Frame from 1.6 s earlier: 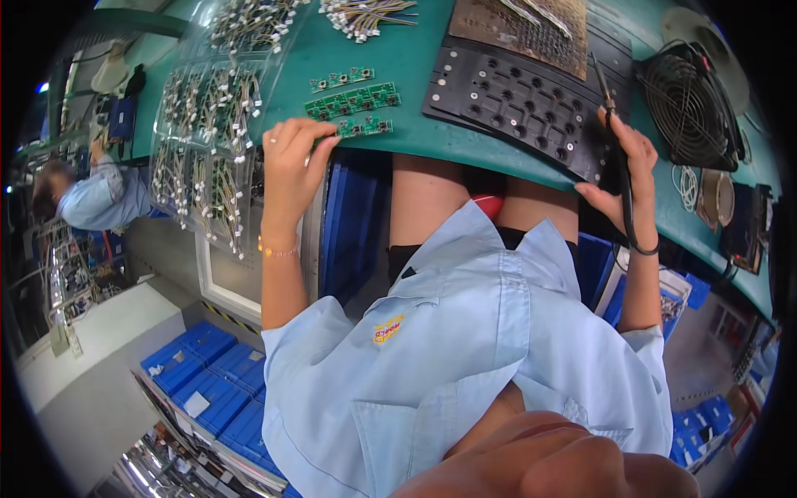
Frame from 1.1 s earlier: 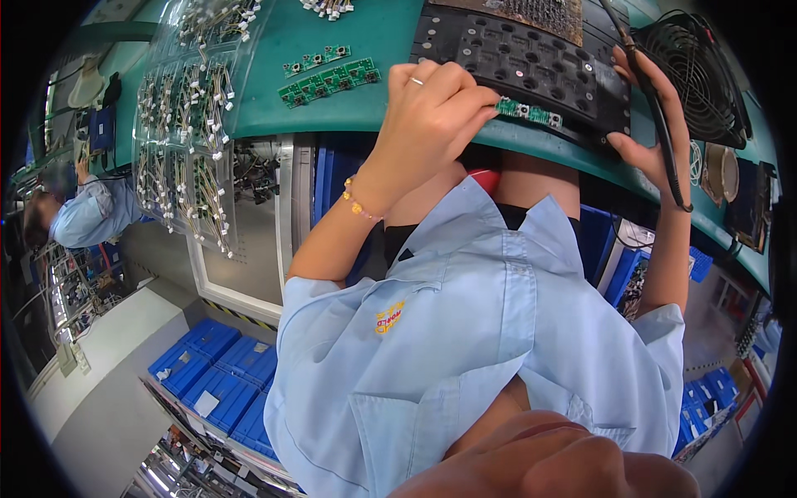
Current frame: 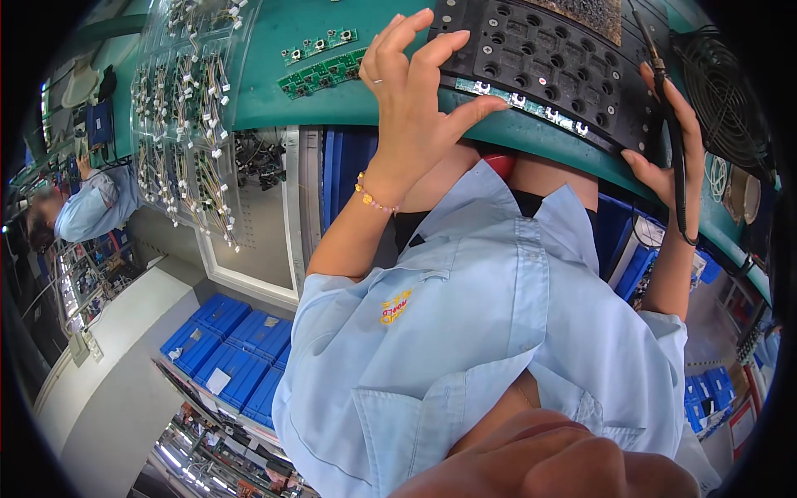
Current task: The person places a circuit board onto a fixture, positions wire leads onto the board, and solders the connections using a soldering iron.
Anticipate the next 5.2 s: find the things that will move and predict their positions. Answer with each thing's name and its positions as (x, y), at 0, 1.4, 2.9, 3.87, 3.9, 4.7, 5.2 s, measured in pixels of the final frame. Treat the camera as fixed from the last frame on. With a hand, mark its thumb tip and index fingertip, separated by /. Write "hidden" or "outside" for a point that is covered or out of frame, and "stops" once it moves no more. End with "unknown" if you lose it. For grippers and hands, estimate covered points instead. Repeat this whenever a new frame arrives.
black soldering iron: (665, 100) (658, 124) (663, 118) (668, 114) (667, 115) (690, 129) (704, 138)
wire lead with white connector: hidden hidden hidden hidden hidden outside (518, 21)
left hand: (496, 102)/(453, 32) (463, 95)/(435, 43) (475, 92)/(450, 53) outside outside outside (499, 27)/(503, 21)
right hand: (623, 147)/(659, 79) (621, 148)/(647, 81) (637, 147)/(661, 92) (644, 141)/(668, 95) (644, 141)/(667, 95) unknown

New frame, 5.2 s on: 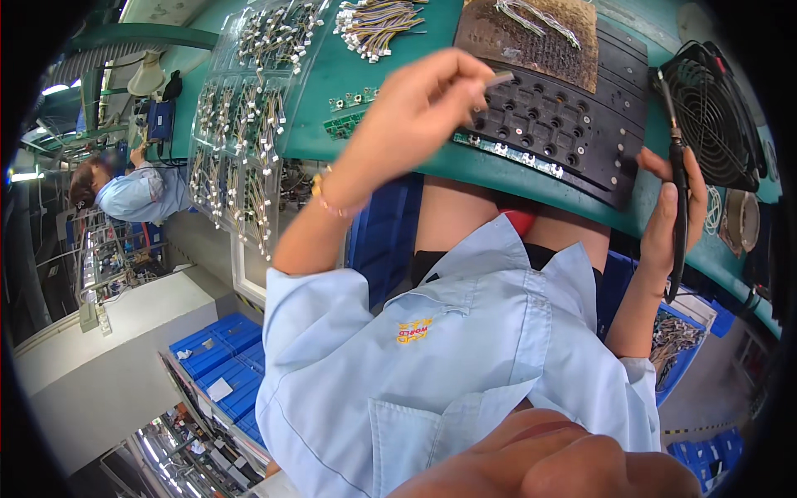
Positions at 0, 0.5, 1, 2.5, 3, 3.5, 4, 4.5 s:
black soldering iron: (677, 159) (606, 144) (600, 148) (588, 163) (543, 178) (533, 178) (541, 180) (539, 182)
wire lead with white connector: (496, 81) (540, 200) (546, 214) (447, 143) (438, 164) stops
left hand: (479, 87)/(486, 82) (545, 194)/(544, 189) (545, 203)/(543, 196) (444, 151)/(438, 149) (454, 147)/(444, 147) stops
right hand: (671, 183)/(681, 146) (559, 182)/(592, 114) (555, 185)/(591, 118) (590, 180)/(612, 139) (546, 203)/(570, 169) (531, 205)/(556, 172) (542, 203)/(557, 173) (540, 207)/(557, 174)

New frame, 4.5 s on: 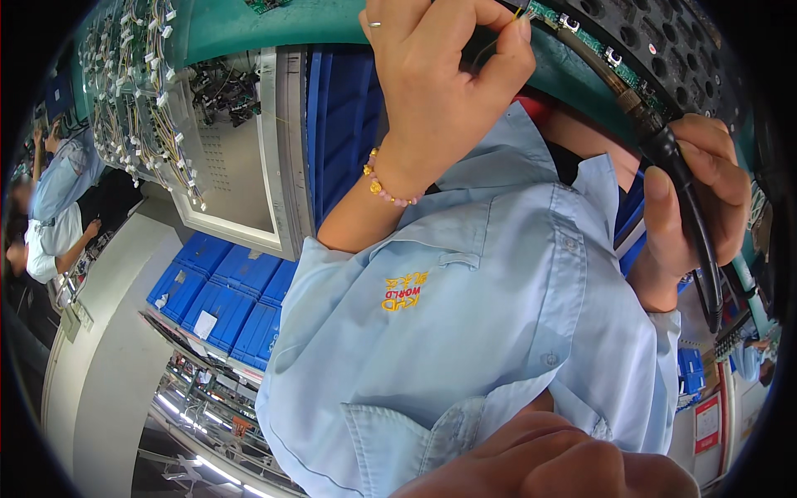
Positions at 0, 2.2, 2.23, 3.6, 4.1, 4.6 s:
black soldering iron: (656, 138) hidden hidden (656, 133) (662, 137) (672, 142)
left hand: (510, 26)/(501, 21) (513, 43)/(497, 39) (512, 43)/(496, 39) (515, 27)/(506, 22) stops

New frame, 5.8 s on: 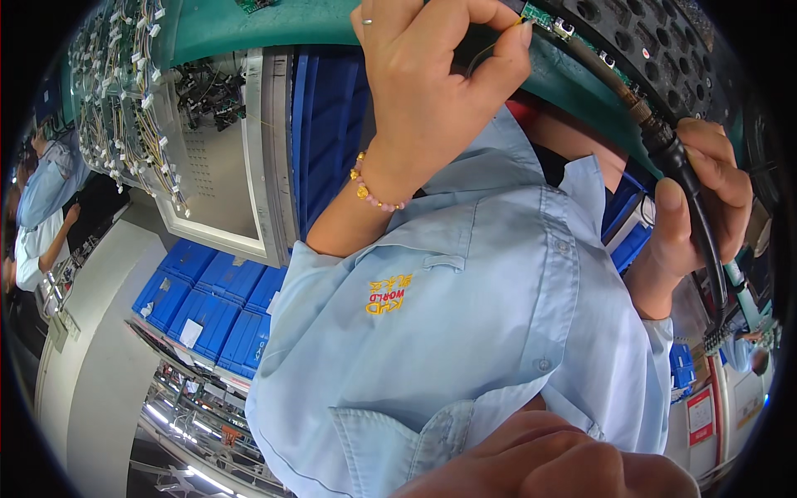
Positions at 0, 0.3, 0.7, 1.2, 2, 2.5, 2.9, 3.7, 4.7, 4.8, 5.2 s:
black soldering iron: (663, 147) (661, 147) (650, 143) (661, 150) (652, 147) (650, 145) (656, 150) (664, 154) (669, 155) (676, 161) (674, 162)
right hand: (658, 177)/(696, 151) (654, 178)/(697, 155) (642, 170)/(685, 148) (656, 182)/(696, 157) (645, 178)/(687, 155) (643, 174)/(682, 149) (650, 181)/(688, 156) (663, 194)/(701, 168) (664, 191)/(702, 167) (671, 202)/(710, 176) (667, 202)/(709, 175)

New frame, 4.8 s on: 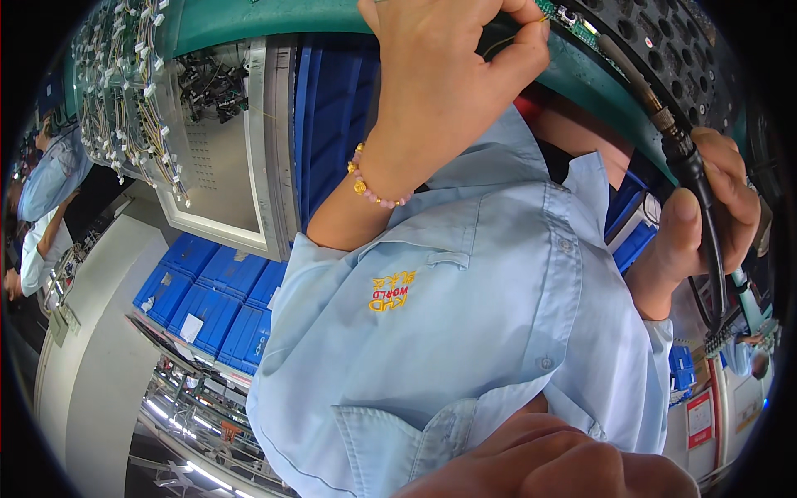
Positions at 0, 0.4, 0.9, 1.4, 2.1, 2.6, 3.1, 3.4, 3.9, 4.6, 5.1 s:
black soldering iron: (679, 149) (677, 151) (661, 145) (652, 138) (688, 149) hidden hidden hidden (717, 164) (654, 141) (686, 150)
left hand: (519, 28)/(519, 17) (519, 32)/(516, 17) (529, 32)/(528, 26) (525, 27)/(522, 22) (530, 28)/(527, 19) (519, 45)/(514, 37) (521, 42)/(517, 38) (517, 40)/(512, 30) (532, 33)/(524, 18) (524, 32)/(515, 18) (532, 30)/(525, 17)
right hand: (675, 191)/(713, 164) (671, 191)/(712, 164) (655, 182)/(696, 153) (643, 172)/(684, 149) (682, 189)/(719, 164) unknown

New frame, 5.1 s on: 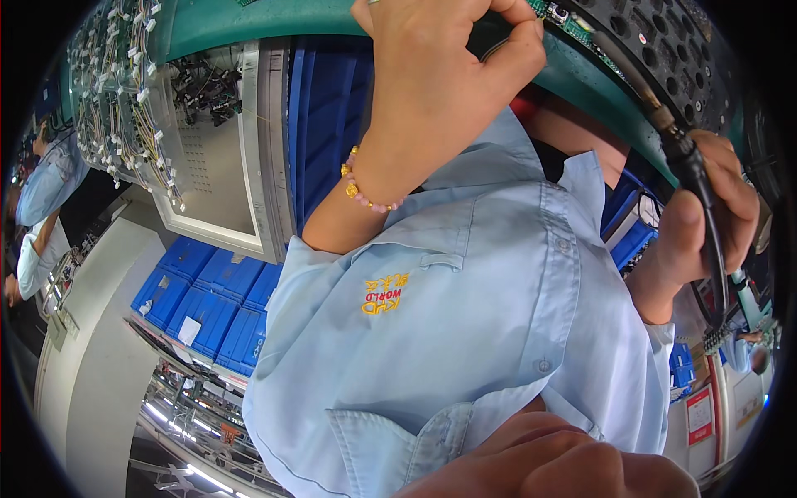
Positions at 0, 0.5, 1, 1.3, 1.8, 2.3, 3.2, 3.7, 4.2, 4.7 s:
black soldering iron: (679, 148) (751, 157) (730, 142) (728, 143) (725, 140) (725, 143) (729, 149) (731, 156) (731, 149) (753, 161)
wire lead with white connector: (493, 47) (515, 29) (482, 51) stops
left hand: (519, 30)/(511, 17) (499, 49)/(493, 39) unknown
right hand: (673, 191)/(710, 160) (751, 187)/(757, 172) (730, 157)/(736, 149) (726, 155)/(733, 147) (724, 156)/(731, 147) (723, 157)/(733, 150) (726, 169)/(737, 160) (728, 172)/(739, 163) (728, 166)/(739, 157) (751, 180)/(755, 150)

